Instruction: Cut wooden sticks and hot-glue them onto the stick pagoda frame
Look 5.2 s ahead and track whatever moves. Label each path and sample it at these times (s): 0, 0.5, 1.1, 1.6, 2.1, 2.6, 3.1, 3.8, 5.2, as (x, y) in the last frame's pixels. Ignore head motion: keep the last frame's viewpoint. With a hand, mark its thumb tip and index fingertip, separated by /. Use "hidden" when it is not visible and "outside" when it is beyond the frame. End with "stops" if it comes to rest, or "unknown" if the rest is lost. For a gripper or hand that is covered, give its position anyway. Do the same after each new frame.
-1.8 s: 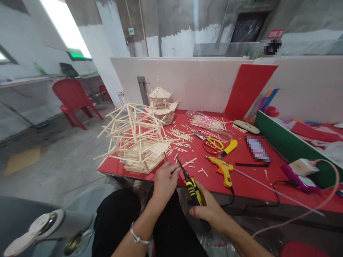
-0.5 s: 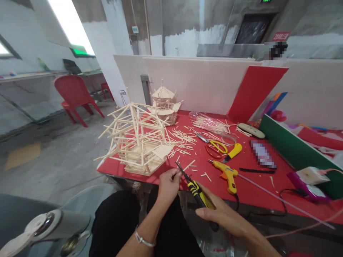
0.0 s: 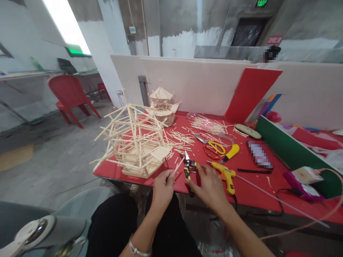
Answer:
yellow hot glue gun: (225, 173) (225, 173) (225, 173) (225, 173) (225, 173) (225, 173) (225, 173) (226, 174) (192, 160)
short wooden stick: (173, 173) (177, 174) (178, 177) (170, 174) (169, 174) (172, 182) (161, 172) (159, 167) (157, 163)
left hand: (175, 173)/(178, 176) (174, 175)/(179, 178) (177, 177)/(181, 184) (173, 174)/(173, 173) (170, 175)/(170, 178) (174, 181)/(173, 185) (163, 172)/(163, 170) (159, 166)/(159, 167) (158, 158)/(158, 164)
right hand: (191, 178)/(198, 163) (182, 171)/(183, 173) (182, 173)/(184, 179) (178, 167)/(174, 158) (176, 178)/(172, 176) (180, 187)/(175, 188) (206, 179)/(207, 172) (224, 178)/(232, 182) (187, 170)/(192, 166)

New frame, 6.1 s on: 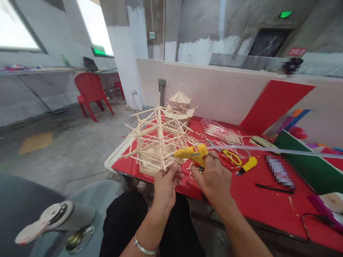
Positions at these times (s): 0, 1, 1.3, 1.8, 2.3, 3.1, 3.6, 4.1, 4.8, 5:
yellow hot glue gun: (195, 153) (196, 154) (199, 156) (199, 156) (206, 164) (209, 166) (229, 173) (254, 192) (251, 185) (250, 187)
short wooden stick: (174, 163) (173, 162) (174, 163) (174, 162) (178, 164) (180, 164) (178, 167) (186, 177) (189, 176) (191, 179)
left hand: (181, 164)/(178, 166) (179, 162)/(178, 166) (180, 162)/(178, 166) (181, 162)/(179, 167) (181, 162)/(179, 167) (180, 161)/(178, 166) (177, 164)/(178, 168) (190, 178)/(188, 179) (193, 176)/(190, 175) (196, 180)/(192, 181)
right hand: (195, 163)/(203, 154) (198, 164)/(205, 157) (201, 166)/(208, 159) (201, 166)/(208, 157) (209, 172)/(215, 165) (205, 173)/(217, 166) (226, 181)/(231, 186) (255, 195)/(261, 206) (241, 188)/(240, 183) (224, 186)/(222, 182)

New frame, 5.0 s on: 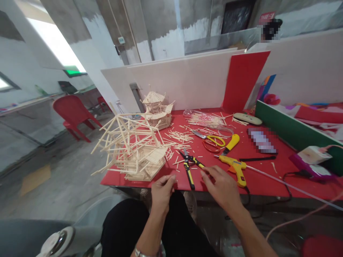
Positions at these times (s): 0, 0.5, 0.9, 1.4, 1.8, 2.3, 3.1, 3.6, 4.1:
short wooden stick: (173, 176) (179, 162) (177, 162) (177, 161) (178, 162) stops
left hand: (176, 176)/(175, 177) (173, 162)/(177, 164) (177, 167)/(179, 167) (178, 166)/(180, 170) (179, 166)/(179, 168) (178, 166)/(178, 176) (180, 169)/(178, 165) (176, 169)/(178, 165) (175, 169)/(178, 164)
right hand: (204, 173)/(203, 169) (190, 168)/(188, 164) (190, 166)/(188, 163) (189, 166)/(188, 162) (189, 167)/(188, 162) (189, 167)/(186, 164) stops

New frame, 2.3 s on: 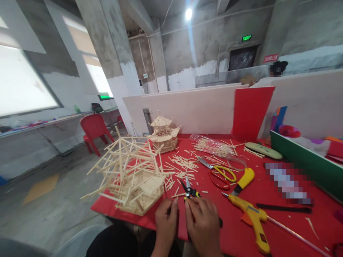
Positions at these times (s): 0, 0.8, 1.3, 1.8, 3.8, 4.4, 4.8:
short wooden stick: (180, 196) (180, 200) (179, 199) (181, 198) hidden (169, 198) (169, 201)
left hand: (178, 200)/(176, 214) (180, 205)/(179, 198) (174, 204)/(178, 199) (174, 204)/(178, 197) (146, 215)/(143, 206) (142, 222)/(139, 217) (161, 222)/(159, 214)

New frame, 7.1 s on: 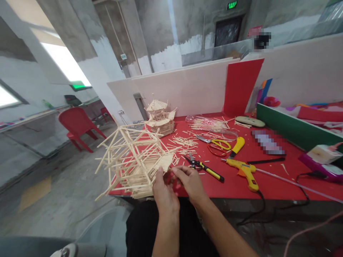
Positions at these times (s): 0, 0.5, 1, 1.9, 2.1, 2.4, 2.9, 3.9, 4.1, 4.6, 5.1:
short wooden stick: (170, 168) (167, 168) (167, 169) (185, 167) (192, 165) (184, 159) (182, 173) (188, 168) (187, 175) (176, 185) (166, 184)
left hand: (162, 167)/(165, 169) (160, 163)/(163, 170) (157, 165)/(163, 168) (178, 173)/(175, 168) (187, 177)/(186, 174) (180, 175)/(181, 177) (183, 175)/(183, 175) (180, 173)/(176, 173) (180, 175)/(174, 170) (174, 182)/(175, 184) (163, 179)/(163, 184)
right hand: (173, 168)/(173, 173) (168, 166)/(170, 174) (168, 167)/(170, 172) (187, 173)/(186, 172) (198, 168)/(196, 168) (189, 166)/(186, 166) (187, 176)/(185, 176) (188, 168)/(183, 167) (187, 177)/(183, 178) (179, 188)/(175, 186) (172, 190)/(168, 188)

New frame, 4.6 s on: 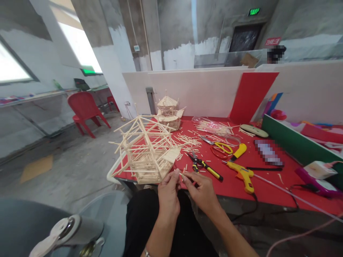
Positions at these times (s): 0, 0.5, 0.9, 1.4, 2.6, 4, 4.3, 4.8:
short wooden stick: (181, 174) (173, 172) (173, 175) (174, 175) hidden (172, 167) stops
left hand: (180, 171)/(180, 174) (171, 167)/(169, 172) (169, 162)/(168, 170) (171, 161)/(170, 171) (182, 178)/(181, 176) (173, 164)/(172, 170) (172, 162)/(170, 168) (172, 161)/(170, 169)
right hand: (184, 178)/(179, 175) (177, 178)/(173, 176) (177, 181)/(172, 180) (178, 181)/(174, 180) (198, 173)/(195, 172) (177, 171)/(173, 169) (177, 169)/(173, 168) (176, 167)/(174, 167)

